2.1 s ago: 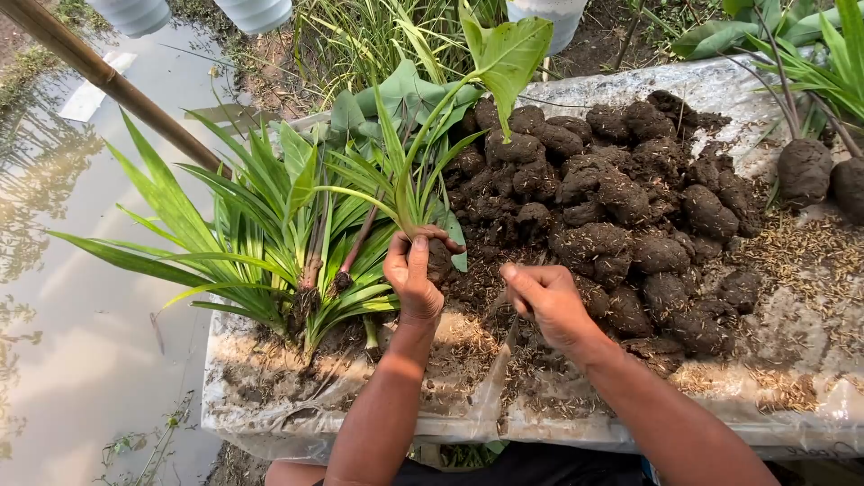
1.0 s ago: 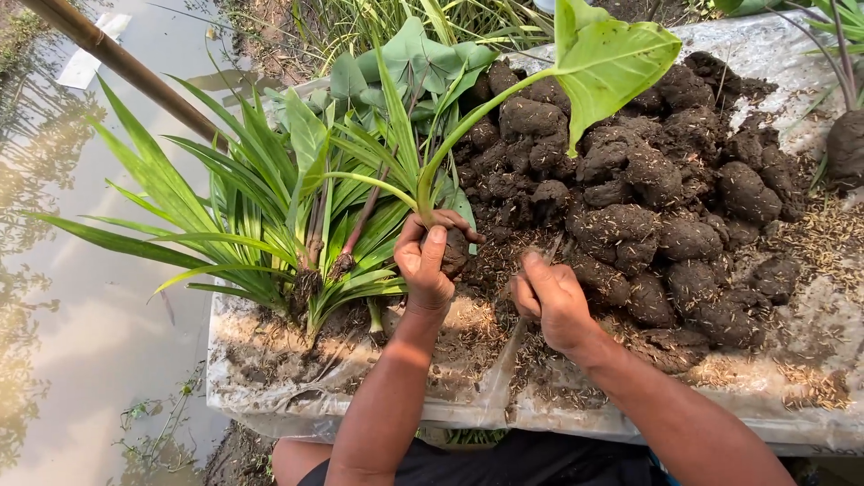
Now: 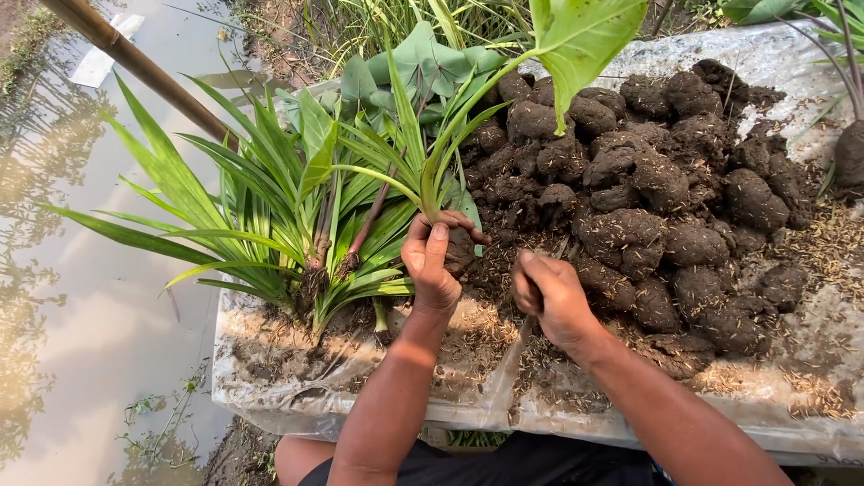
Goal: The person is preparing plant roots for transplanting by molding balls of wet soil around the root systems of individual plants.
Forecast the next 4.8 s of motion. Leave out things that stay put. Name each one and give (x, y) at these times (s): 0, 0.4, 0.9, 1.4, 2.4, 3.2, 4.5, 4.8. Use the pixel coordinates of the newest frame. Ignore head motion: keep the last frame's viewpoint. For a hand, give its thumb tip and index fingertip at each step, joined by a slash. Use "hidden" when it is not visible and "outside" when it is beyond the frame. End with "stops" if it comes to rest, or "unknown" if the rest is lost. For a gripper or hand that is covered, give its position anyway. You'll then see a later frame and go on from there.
small lump of wet soil: (528, 285) (502, 269) (483, 275) (481, 275) (490, 277) (483, 277) hidden hidden
left hand: (440, 223)/(453, 228) (432, 216)/(445, 221) (435, 216)/(447, 222) (446, 221)/(456, 227) (460, 239)/(466, 227) (427, 236)/(466, 221) (446, 235)/(457, 231) (450, 225)/(466, 225)
right hand: (524, 253)/(523, 296) (492, 285)/(501, 246) (486, 293)/(485, 262) (476, 286)/(484, 251) (476, 286)/(487, 258) (474, 289)/(484, 265) (488, 280)/(493, 260) (480, 291)/(486, 270)

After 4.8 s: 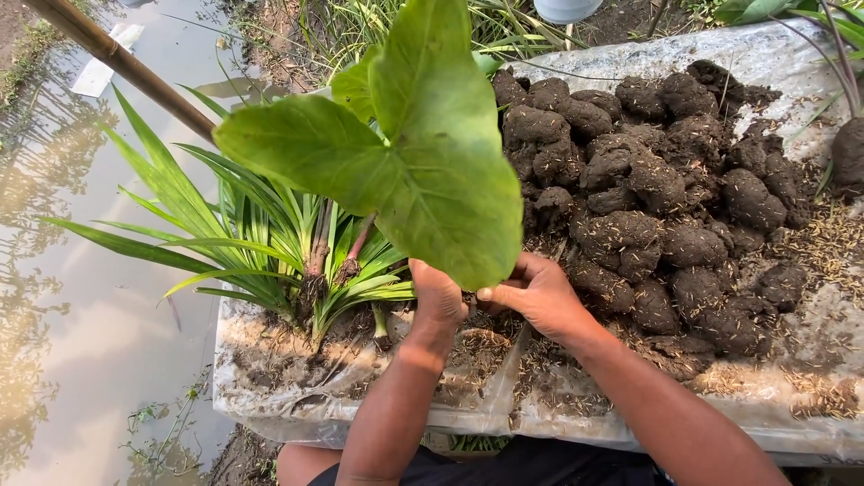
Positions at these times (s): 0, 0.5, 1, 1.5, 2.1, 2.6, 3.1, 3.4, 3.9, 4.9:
taro plant with soil root ball: (443, 236) (468, 251) (471, 254) (444, 242) (469, 253) (474, 252) (458, 234) (455, 235) (452, 233) (463, 234)
small lump of wet soil: hidden hidden hidden hidden hidden hidden hidden hidden (764, 232) (719, 265)
left hand: (447, 230)/(463, 230) (444, 220)/(469, 225) (451, 237)/(469, 229) (453, 243)/(444, 232) (438, 220)/(473, 228) (473, 255)/(486, 231) (450, 234)/(458, 221) (448, 233)/(457, 219) (442, 225)/(456, 217) (457, 227)/(466, 219)
right hand: (479, 296)/(484, 274) (486, 270)/(492, 270) (473, 282)/(490, 274) (480, 294)/(489, 273) (481, 296)/(487, 272) (479, 294)/(483, 261) (512, 317)/(503, 296) (759, 261)/(752, 217) (768, 253)/(784, 215) (727, 288)/(734, 259)

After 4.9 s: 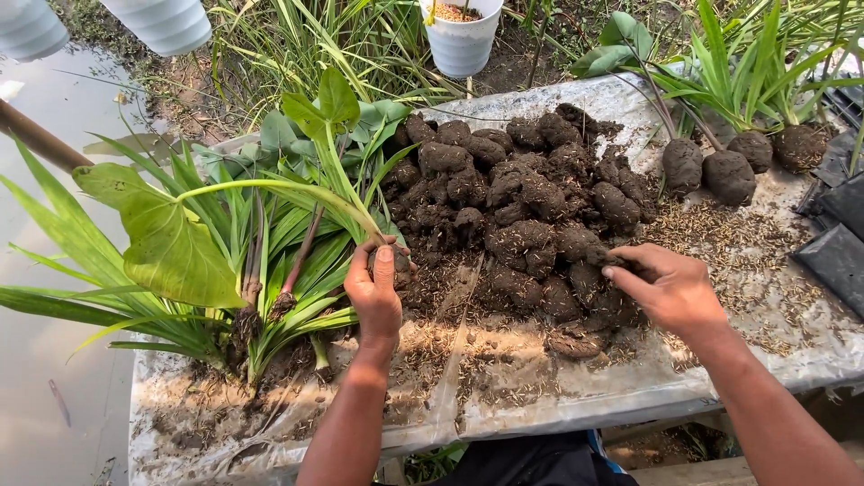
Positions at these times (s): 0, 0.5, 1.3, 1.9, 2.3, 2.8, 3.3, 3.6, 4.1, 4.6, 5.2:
taro plant with soil root ball: (393, 255) (384, 258) (375, 264) (385, 265) (390, 266) (389, 266) (399, 273) (396, 270) (397, 268) (391, 269) (396, 274)
small lump of wet soil: (602, 258) (517, 295) (443, 283) (426, 275) (415, 284) (412, 287) hidden hidden hidden hidden hidden
left hand: (387, 249)/(394, 241) (371, 248)/(383, 240) (348, 258)/(364, 243) (365, 257)/(379, 244) (367, 258)/(382, 245) (359, 262)/(378, 245) (370, 271)/(384, 250) (361, 264)/(386, 247) (364, 262)/(386, 247) (358, 263)/(375, 259) (357, 258)/(391, 248)
right hand: (611, 275)/(612, 252) (524, 296)/(506, 288) (437, 289)/(431, 272) (433, 293)/(430, 264) (424, 293)/(417, 270) (422, 296)/(417, 274) (421, 303)/(423, 280) (419, 301)/(420, 276) (411, 302)/(419, 273) (421, 300)/(406, 271) (416, 304)/(422, 278)

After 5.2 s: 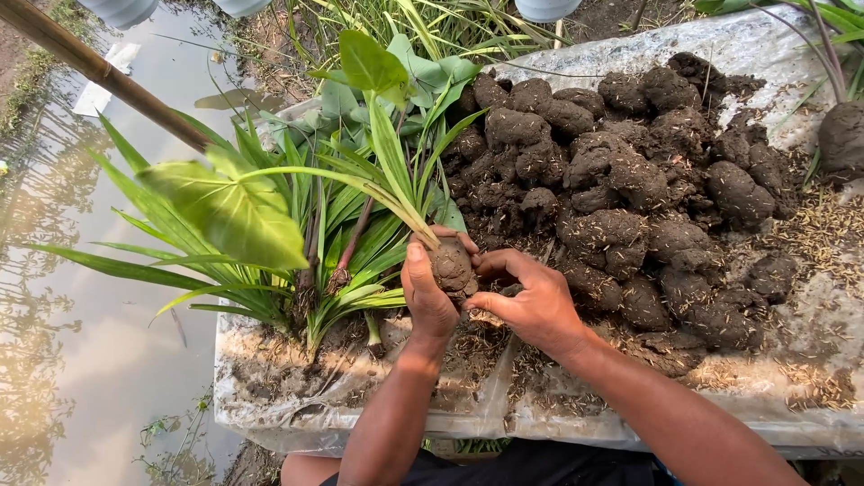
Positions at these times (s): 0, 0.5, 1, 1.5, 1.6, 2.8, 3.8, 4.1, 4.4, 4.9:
left hand: (410, 245)/(447, 233) (430, 258)/(437, 237) (404, 237)/(447, 229) (440, 262)/(449, 239) (436, 260)/(440, 242) (417, 244)/(436, 236) (436, 244)/(445, 240) stops
right hand: (470, 297)/(479, 268) (481, 324)/(474, 252) (462, 307)/(477, 233) (458, 304)/(467, 249) (462, 307)/(468, 258) (464, 309)/(465, 263) (778, 270)/(762, 238) (742, 226)/(772, 160) (764, 241)/(787, 190) (775, 289)/(765, 257)

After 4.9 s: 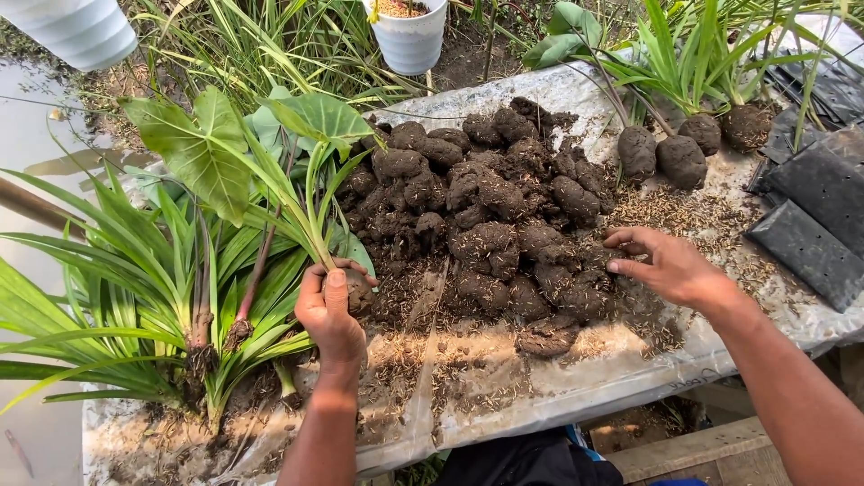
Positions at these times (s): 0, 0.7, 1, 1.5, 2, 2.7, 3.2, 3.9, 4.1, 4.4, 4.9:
taro plant with soil root ball: (352, 285) (357, 286) (352, 284) (350, 288) (325, 287) (342, 294) (342, 292) (338, 293) (338, 292) (333, 293) (351, 295)
small lump of wet soil: (612, 258) (610, 256) (610, 253) (547, 270) (406, 326) (409, 323) (411, 321) (401, 320) (408, 313) (393, 297) (387, 286)
left hand: (339, 270)/(347, 268) (344, 270)/(353, 266) (340, 270)/(349, 267) (338, 276)/(346, 269) (283, 282)/(312, 266) (309, 288)/(333, 273) (312, 283)/(335, 269) (302, 281)/(327, 268) (299, 281)/(327, 268) (290, 281)/(324, 268) (307, 285)/(336, 269)
right hand: (613, 267)/(603, 244) (617, 267)/(615, 242) (652, 266)/(626, 254) (556, 262)/(541, 245) (400, 307)/(379, 316) (399, 313)/(428, 348) (392, 329)/(385, 327) (401, 329)/(383, 317) (395, 312)/(386, 309) (400, 311)/(403, 274) (398, 290)/(397, 277)

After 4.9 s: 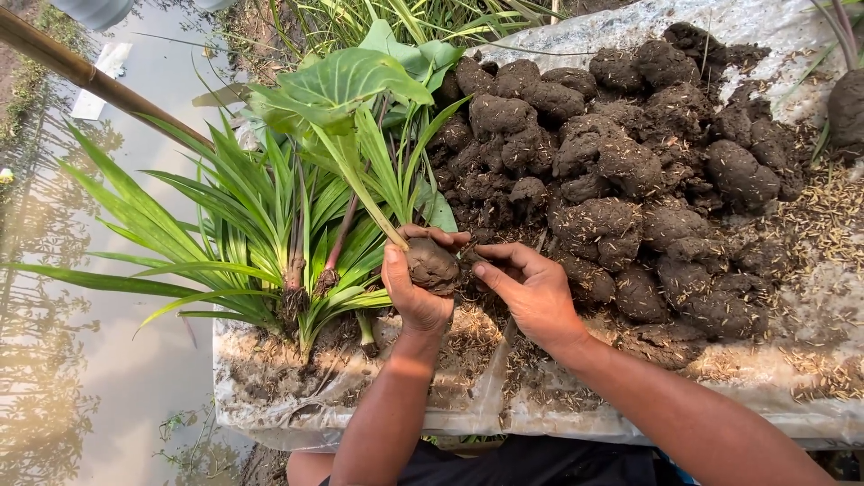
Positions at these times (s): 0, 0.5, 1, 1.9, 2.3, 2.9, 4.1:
small lump of wet soil: (470, 258) (461, 265) (460, 276) (469, 293) (457, 293) hidden hidden
left hand: (388, 247)/(419, 234) (379, 246)/(406, 232) (383, 251)/(410, 237) (400, 263)/(430, 248) (387, 250)/(427, 246) (407, 271)/(427, 249) (383, 258)/(427, 245)
right hand: (481, 264)/(482, 248) (475, 276)/(464, 254) (463, 287)/(470, 262) (455, 311)/(474, 257) (459, 304)/(465, 238) (459, 323)/(458, 263) (467, 295)/(455, 271)

